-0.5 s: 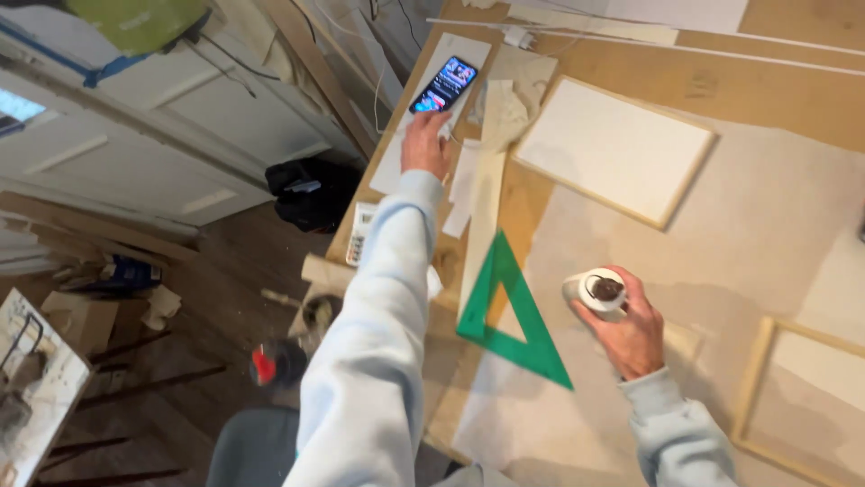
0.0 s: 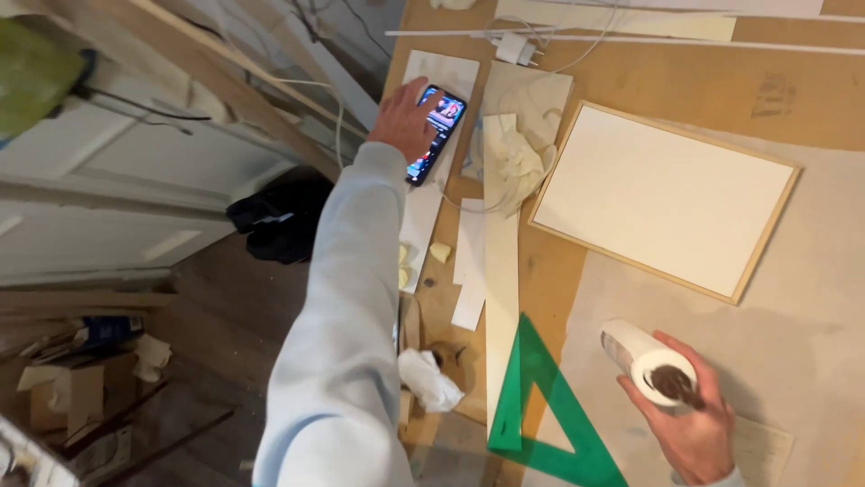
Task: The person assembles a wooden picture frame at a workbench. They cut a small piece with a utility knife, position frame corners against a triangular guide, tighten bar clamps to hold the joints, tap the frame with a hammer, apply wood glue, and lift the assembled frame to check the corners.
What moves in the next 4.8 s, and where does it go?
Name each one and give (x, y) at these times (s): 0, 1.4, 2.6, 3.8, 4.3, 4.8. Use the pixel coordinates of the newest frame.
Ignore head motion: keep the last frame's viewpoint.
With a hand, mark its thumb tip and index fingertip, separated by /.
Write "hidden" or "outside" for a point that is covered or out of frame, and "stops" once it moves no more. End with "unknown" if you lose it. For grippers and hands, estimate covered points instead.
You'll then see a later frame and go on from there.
white glue bottle with dark nozzle: (649, 364) (685, 323) (685, 323) (685, 323) (685, 323) hidden
black and yellow utility knife: hidden hidden outside (486, 448) (464, 422) hidden
small dark metal piece: hidden hidden outside outside (506, 438) hidden
left hand: (426, 120)/(440, 91) (432, 127)/(433, 112) (673, 236)/(680, 208) (488, 470)/(472, 435) (507, 459)/(503, 447) outside
right hand: (623, 387)/(671, 338) (656, 427)/(672, 413) outside outside (531, 483)/(533, 471) outside

